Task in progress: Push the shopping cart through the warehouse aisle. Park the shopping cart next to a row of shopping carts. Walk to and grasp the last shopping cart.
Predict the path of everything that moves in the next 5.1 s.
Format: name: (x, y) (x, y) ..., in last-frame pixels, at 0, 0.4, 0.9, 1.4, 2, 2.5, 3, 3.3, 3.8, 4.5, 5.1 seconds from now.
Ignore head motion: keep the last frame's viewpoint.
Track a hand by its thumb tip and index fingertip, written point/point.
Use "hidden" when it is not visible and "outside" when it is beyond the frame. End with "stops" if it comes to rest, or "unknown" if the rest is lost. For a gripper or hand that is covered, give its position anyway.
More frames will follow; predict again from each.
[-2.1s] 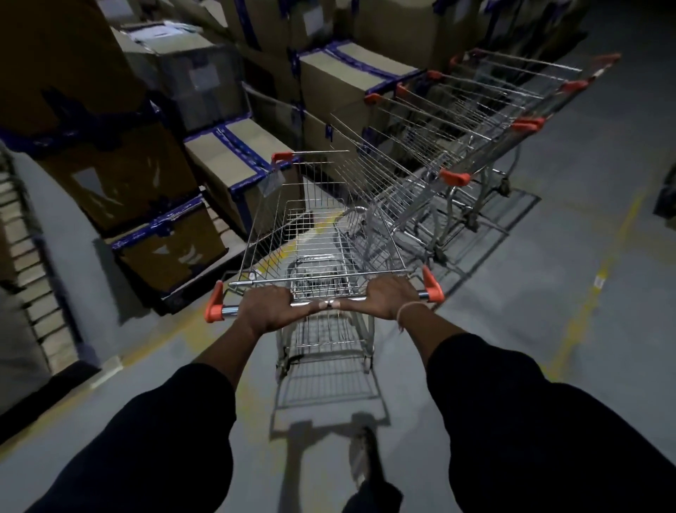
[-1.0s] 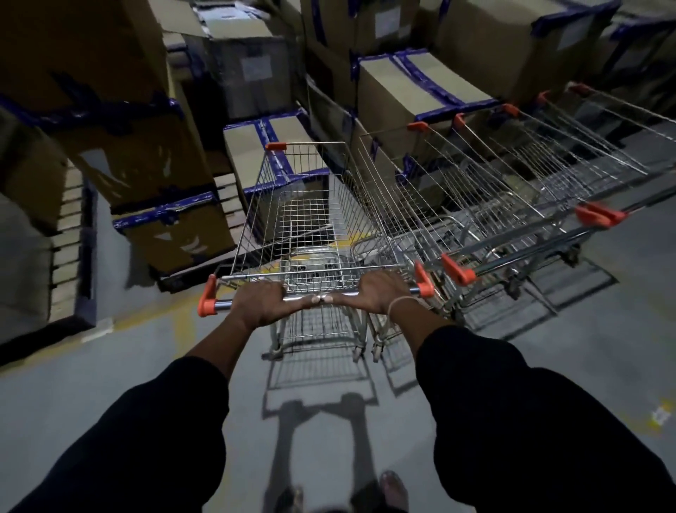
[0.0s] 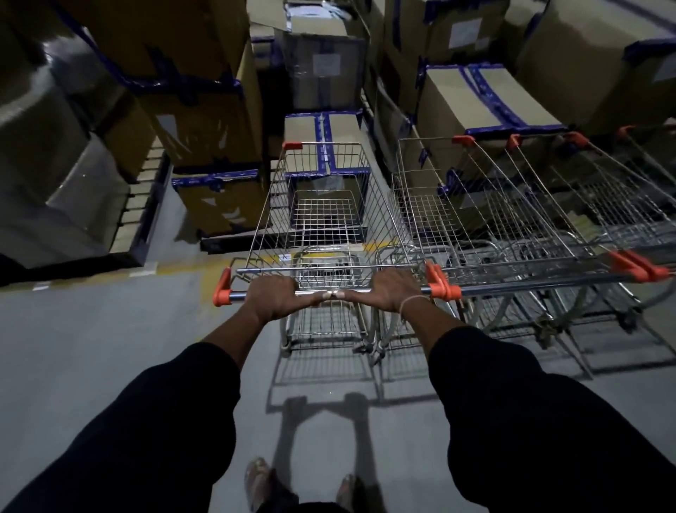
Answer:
left hand: (326, 299)/(284, 303) (311, 295)/(286, 290) (144, 315)/(122, 285) outside outside outside outside outside unknown
right hand: (340, 295)/(380, 301) (331, 292)/(369, 295) (177, 292)/(208, 249) outside outside outside outside outside outside unknown

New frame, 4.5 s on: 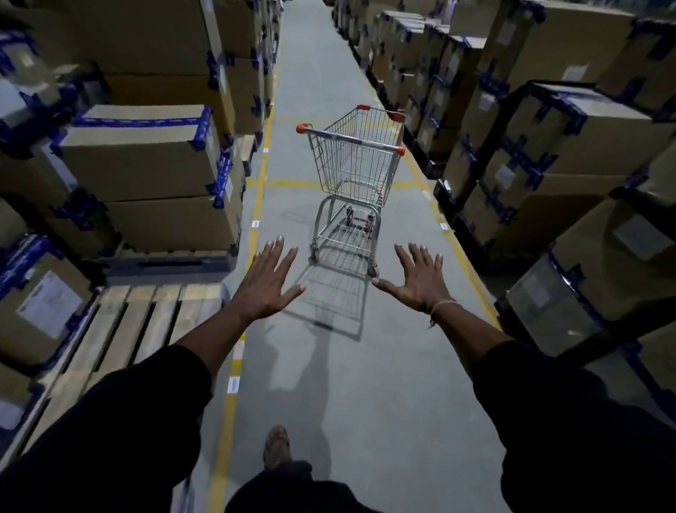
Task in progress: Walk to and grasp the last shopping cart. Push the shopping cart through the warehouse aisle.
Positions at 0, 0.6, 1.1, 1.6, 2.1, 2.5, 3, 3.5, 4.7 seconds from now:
wire shopping cart with orange corners: (356, 169) (356, 169) (362, 164) (368, 171) (371, 174) (380, 182) (402, 206) (441, 239) (483, 397)
left hand: (302, 285)/(292, 248) (301, 175)/(300, 158) (323, 130)/(320, 116) (341, 134)/(333, 140) (339, 132)/(323, 139) (331, 137)/(317, 142) (337, 156)/(325, 156) (358, 176)/(351, 170) (387, 229)/(406, 230)
right hand: (376, 280)/(398, 245) (343, 178)/(367, 167) (349, 129)/(367, 126) (348, 146)/(365, 147) (346, 144)/(363, 152) (336, 146)/(354, 156) (339, 164)/(355, 173) (356, 184)/(368, 196) (382, 237)/(368, 251)

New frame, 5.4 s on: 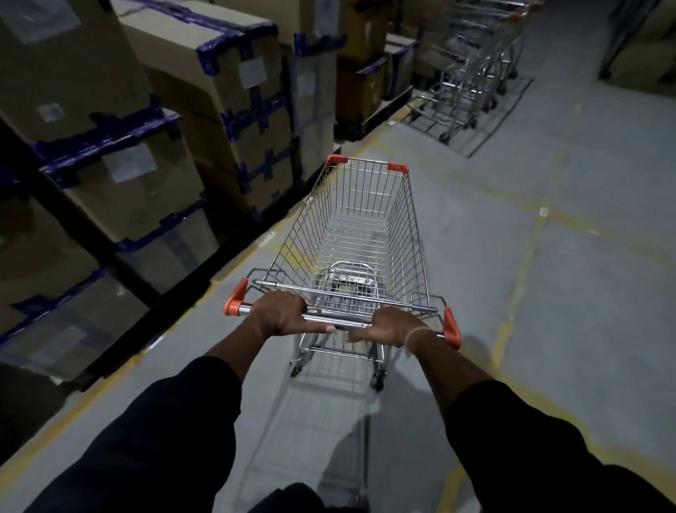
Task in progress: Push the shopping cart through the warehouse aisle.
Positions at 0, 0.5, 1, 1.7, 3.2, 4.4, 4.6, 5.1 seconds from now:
wire shopping cart with orange corners: (354, 252) (385, 183) (418, 136) (477, 92) (503, 32) (486, 10) stops
left hand: (332, 331)/(290, 323) (369, 243)/(338, 237) (396, 186)/(368, 181) (462, 133)/(433, 137) (502, 60)/(478, 69) (499, 27)/(480, 40) (497, 26)/(478, 40) (497, 25)/(484, 35)
right hand: (345, 337)/(373, 343) (379, 250)/(407, 254) (404, 195)/(430, 210) (468, 143)/(490, 150) (505, 65)/(519, 68) (496, 38)/(505, 38) (494, 37)/(503, 36) (497, 29)/(500, 30)

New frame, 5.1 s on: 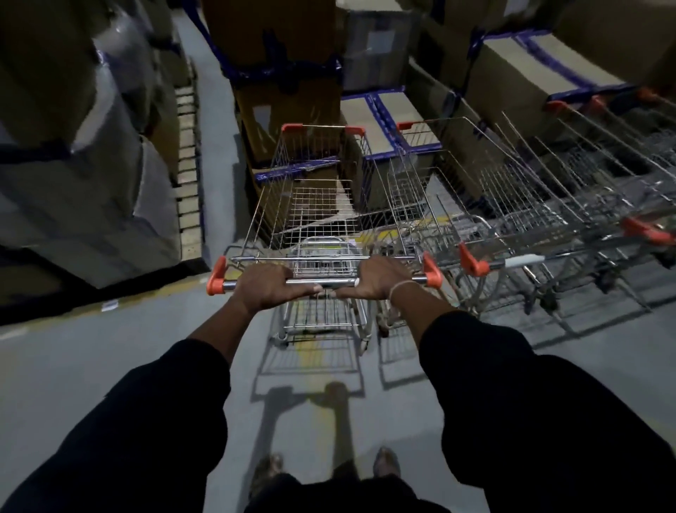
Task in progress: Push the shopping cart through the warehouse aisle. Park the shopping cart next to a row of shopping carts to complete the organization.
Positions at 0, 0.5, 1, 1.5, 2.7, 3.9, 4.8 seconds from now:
left hand: (319, 290)/(278, 294) (344, 287)/(302, 298) (340, 285)/(301, 297) (353, 281)/(311, 295) (365, 299)/(320, 315) (435, 263)/(407, 263) (541, 251)/(502, 249)
right hand: (335, 292)/(375, 288) (358, 287)/(393, 275) (356, 286)/(392, 272) (365, 283)/(400, 268) (378, 302)/(411, 285) (455, 251)/(468, 249) (563, 252)/(577, 249)

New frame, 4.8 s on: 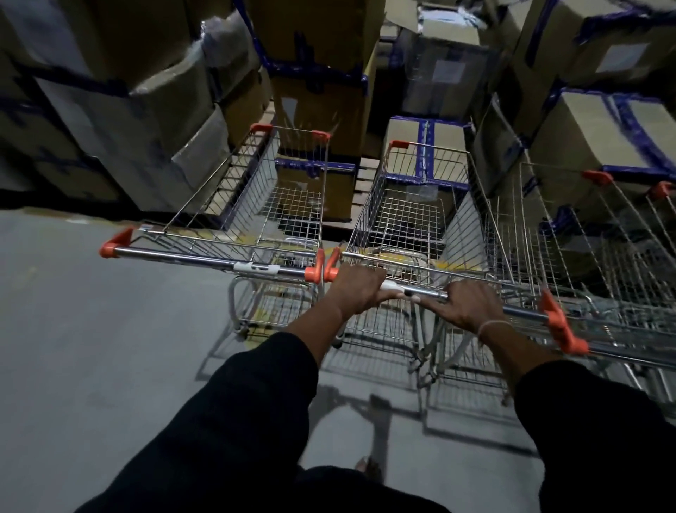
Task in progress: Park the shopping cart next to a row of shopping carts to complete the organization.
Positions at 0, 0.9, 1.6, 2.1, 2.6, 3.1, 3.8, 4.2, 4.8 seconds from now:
wire shopping cart with orange corners: (412, 238) (406, 234) (406, 230) (399, 230) (387, 232) (382, 227) stops
wire shopping cart with orange corners: (591, 270) (591, 270) (591, 270) (591, 270) (552, 268) (553, 254) (554, 255) (542, 253) (538, 253)
left hand: (400, 293)/(375, 278) (400, 293)/(371, 286) (405, 294)/(392, 276) (556, 321)/(532, 291) (609, 323)/(560, 290) (591, 317)/(562, 287) (586, 322)/(563, 293) (628, 334)/(580, 313) (623, 336)/(580, 317)
right hand: (414, 300)/(456, 312) (410, 295)/(453, 309) (414, 293)/(439, 281) (551, 307)/(562, 294) (637, 335)/(636, 356) (632, 316)/(636, 334) (633, 334)/(643, 341) (672, 337)/(671, 330) outside

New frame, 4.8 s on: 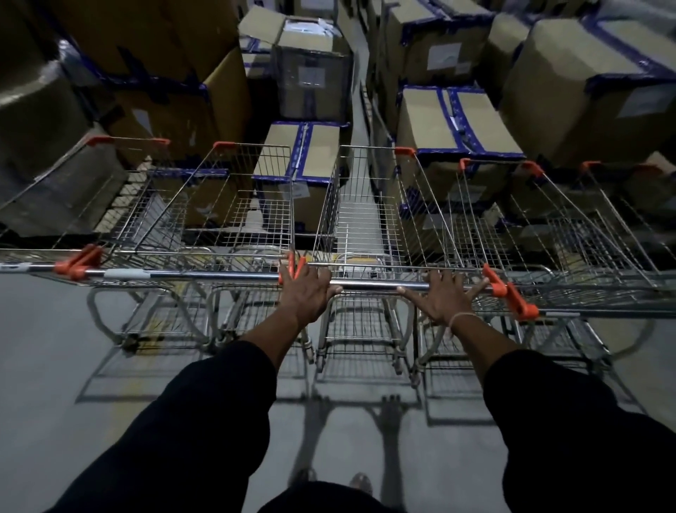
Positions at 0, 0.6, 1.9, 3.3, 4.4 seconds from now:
wire shopping cart with orange corners: (375, 233) (368, 227) (357, 232) stops
wire shopping cart with orange corners: (533, 249) (522, 247) (522, 244) (508, 241) (514, 240)
wire shopping cart with orange corners: (644, 243) (644, 243) (644, 243) (626, 247) (622, 238)
left hand: (339, 287)/(323, 277) (464, 303)/(444, 279) (543, 298)/(518, 270) outside outside
right hand: (400, 287)/(428, 278) (480, 272)/(494, 269) (554, 283)/(558, 294) outside outside

